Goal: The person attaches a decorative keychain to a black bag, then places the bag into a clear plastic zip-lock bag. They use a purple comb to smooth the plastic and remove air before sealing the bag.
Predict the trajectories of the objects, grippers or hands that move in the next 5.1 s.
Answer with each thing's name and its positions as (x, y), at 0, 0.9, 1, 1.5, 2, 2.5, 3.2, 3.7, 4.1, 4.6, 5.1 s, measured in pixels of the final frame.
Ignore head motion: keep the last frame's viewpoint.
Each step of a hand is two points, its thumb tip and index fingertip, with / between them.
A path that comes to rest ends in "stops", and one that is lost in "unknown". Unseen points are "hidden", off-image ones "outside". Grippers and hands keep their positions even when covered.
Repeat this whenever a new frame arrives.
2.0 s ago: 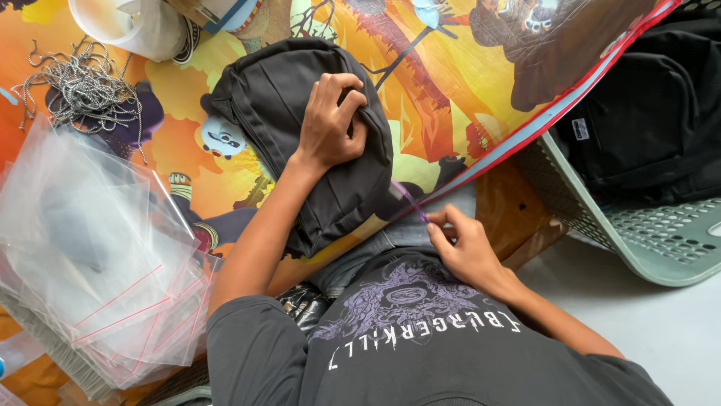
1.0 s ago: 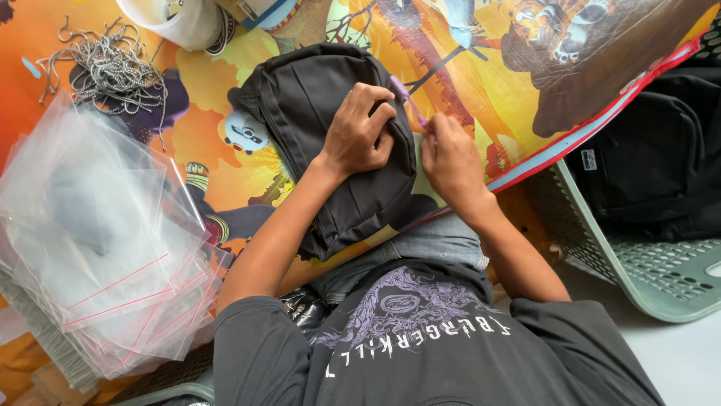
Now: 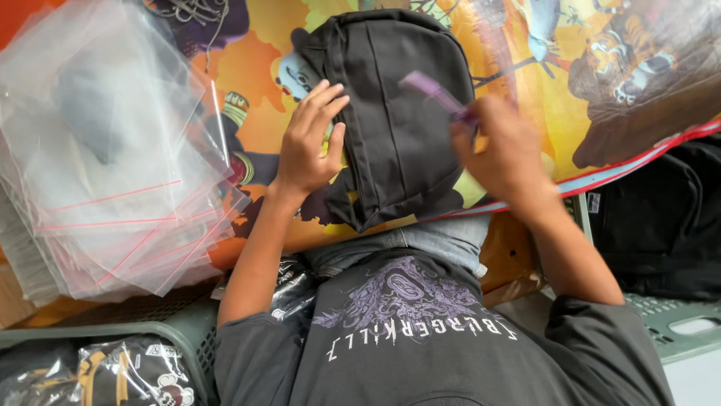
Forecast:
small black zippered pouch: (389, 115) (393, 87) (379, 88) (366, 88) (365, 91) (357, 86) (361, 89) (361, 92) (364, 92) (362, 94) (369, 94)
purple toothbrush: (448, 104) outside (435, 6) (438, 1) outside hidden hidden hidden hidden outside outside
left hand: (337, 121)/(347, 100) (248, 162)/(257, 154) (283, 152)/(294, 143) (388, 151)/(396, 119) (397, 152)/(404, 123) (423, 147)/(439, 133) (428, 144)/(441, 137) (451, 179)/(452, 170) (445, 180)/(452, 174) (408, 193)/(413, 182) (278, 156)/(282, 147)
right hand: (460, 125)/(469, 119) (418, 56)/(443, 33) (415, 68)/(433, 46) (458, 14)/(462, 17) (456, 35)/(459, 16) (450, 134)/(444, 121) (459, 155)/(456, 152) (459, 154)/(461, 160) (458, 143)/(465, 148) (453, 143)/(452, 136) (295, 77)/(301, 72)

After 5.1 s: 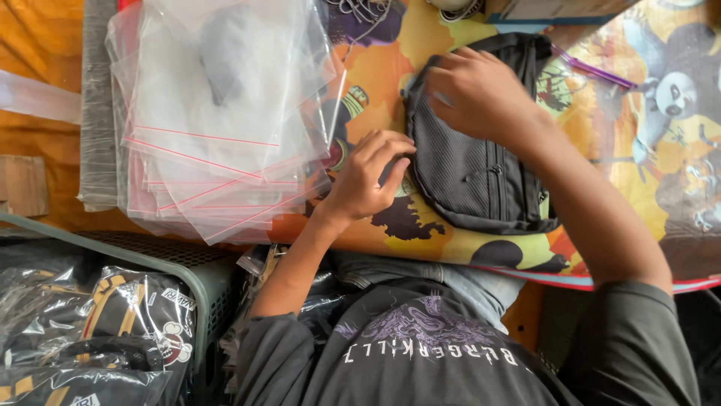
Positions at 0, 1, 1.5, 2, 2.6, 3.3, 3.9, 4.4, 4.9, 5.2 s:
skull-and-crossbones tag keychain: hidden hidden hidden outside (540, 200) (539, 201) (542, 198) (539, 196) (538, 197) (532, 196)
left hand: (407, 159)/(414, 153) (492, 111)/(501, 114) (507, 127)/(513, 132) (521, 120)/(526, 90) (536, 199)/(546, 180) (544, 205)/(558, 185) (545, 201)/(559, 181) (545, 202)/(559, 181) (537, 199)/(552, 180) (529, 197)/(543, 180)

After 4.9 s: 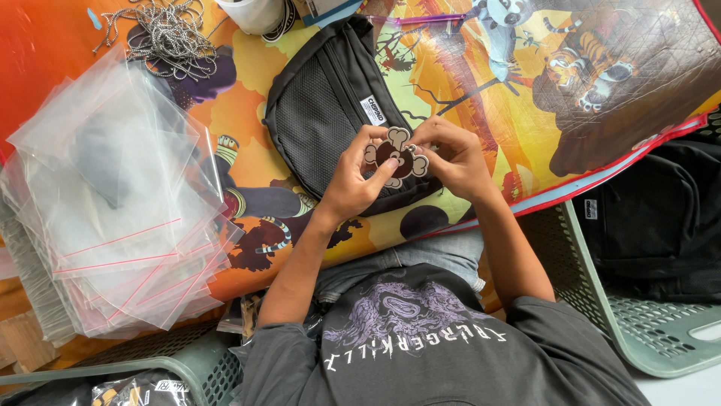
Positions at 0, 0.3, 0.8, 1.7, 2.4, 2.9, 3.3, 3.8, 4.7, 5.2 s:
skull-and-crossbones tag keychain: (397, 157) (393, 159) (388, 164) (380, 164) (373, 161) stops
left hand: (394, 160)/(397, 137) (389, 160)/(392, 140) (382, 163)/(386, 145) (398, 163)/(393, 155) (418, 150)/(413, 152) (417, 141)/(417, 145) (422, 147)/(420, 151) (426, 147)/(423, 149) stops
right hand: (413, 147)/(408, 144) (416, 151)/(408, 138) (418, 141)/(412, 138) (415, 145)/(414, 141) (426, 131)/(429, 128) (430, 145)/(429, 140) (435, 153)/(434, 147) (440, 141)/(437, 149) (437, 137)/(436, 147) (430, 154)/(441, 152)

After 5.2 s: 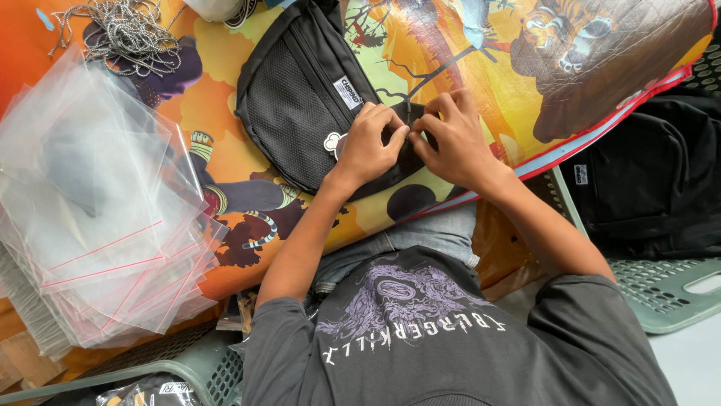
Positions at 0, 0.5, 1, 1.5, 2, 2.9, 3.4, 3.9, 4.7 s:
left hand: (408, 129)/(401, 133) (377, 108)/(392, 109) (357, 101)/(383, 99) (378, 130)/(384, 125) (389, 125)/(388, 128) (393, 126)/(392, 134) (388, 129)/(384, 127) (385, 120)/(397, 120) (382, 121)/(384, 128)
right hand: (410, 134)/(420, 131) (423, 126)/(423, 130) (368, 148)/(373, 135) (392, 117)/(389, 116) (401, 119)/(398, 105) (398, 123)/(393, 123) (392, 119)/(394, 119) (395, 114)/(395, 119) (397, 122)/(402, 129)

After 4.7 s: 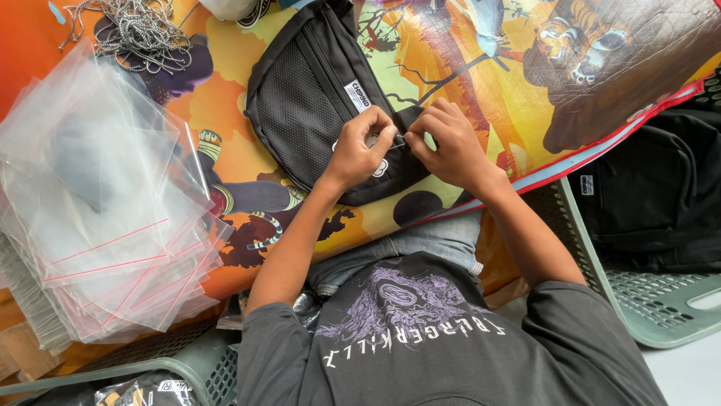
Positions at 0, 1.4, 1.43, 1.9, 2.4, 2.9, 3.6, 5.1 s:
small black zippered pouch: (329, 104) (329, 104) (329, 104) (329, 104) (329, 104) (329, 104) (334, 114) (489, 52)
skull-and-crossbones tag keychain: (364, 150) (362, 151) (362, 151) (362, 150) (362, 151) (362, 152) (360, 160) outside
left hand: (392, 128)/(393, 135) (394, 130)/(392, 133) (394, 131)/(392, 133) (394, 131)/(393, 134) (391, 129)/(391, 133) (391, 133)/(391, 137) (424, 219)/(421, 188) (362, 75)/(365, 56)
right hand: (407, 129)/(412, 136) (399, 124)/(405, 135) (399, 124)/(405, 134) (402, 129)/(404, 131) (397, 131)/(401, 133) (409, 134)/(411, 137) (304, 105)/(274, 48) (524, 117)/(541, 127)

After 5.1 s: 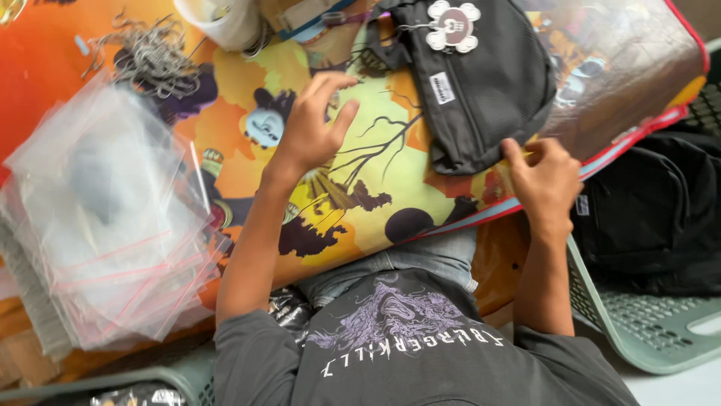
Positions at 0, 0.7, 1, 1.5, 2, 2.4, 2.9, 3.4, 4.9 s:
small black zippered pouch: (479, 79) (481, 61) stops
purple toothbrush: (358, 17) (358, 17) (358, 17) (358, 17) (358, 17) (358, 17) (343, 6) (276, 86) (362, 210)
clear zip-lock bag with red seal: hidden (86, 216) (96, 223) (187, 172) (322, 151) (318, 140) (328, 136) (320, 139) (326, 134)
left hand: (352, 101)/(357, 83) (156, 247)/(129, 236) (158, 234)/(141, 228) (226, 214)/(224, 213) (317, 180)/(299, 151) (301, 132)/(265, 91) (295, 149)/(279, 117) (297, 149)/(277, 110) (275, 141)/(260, 105)
right hand: (510, 140)/(527, 149) (231, 212)/(218, 192) (212, 225)/(207, 200) (220, 163)/(220, 170) (367, 127)/(372, 90) (344, 176)/(342, 139) (346, 15)/(350, 10) (270, 88)/(279, 83) (358, 211)/(350, 211)

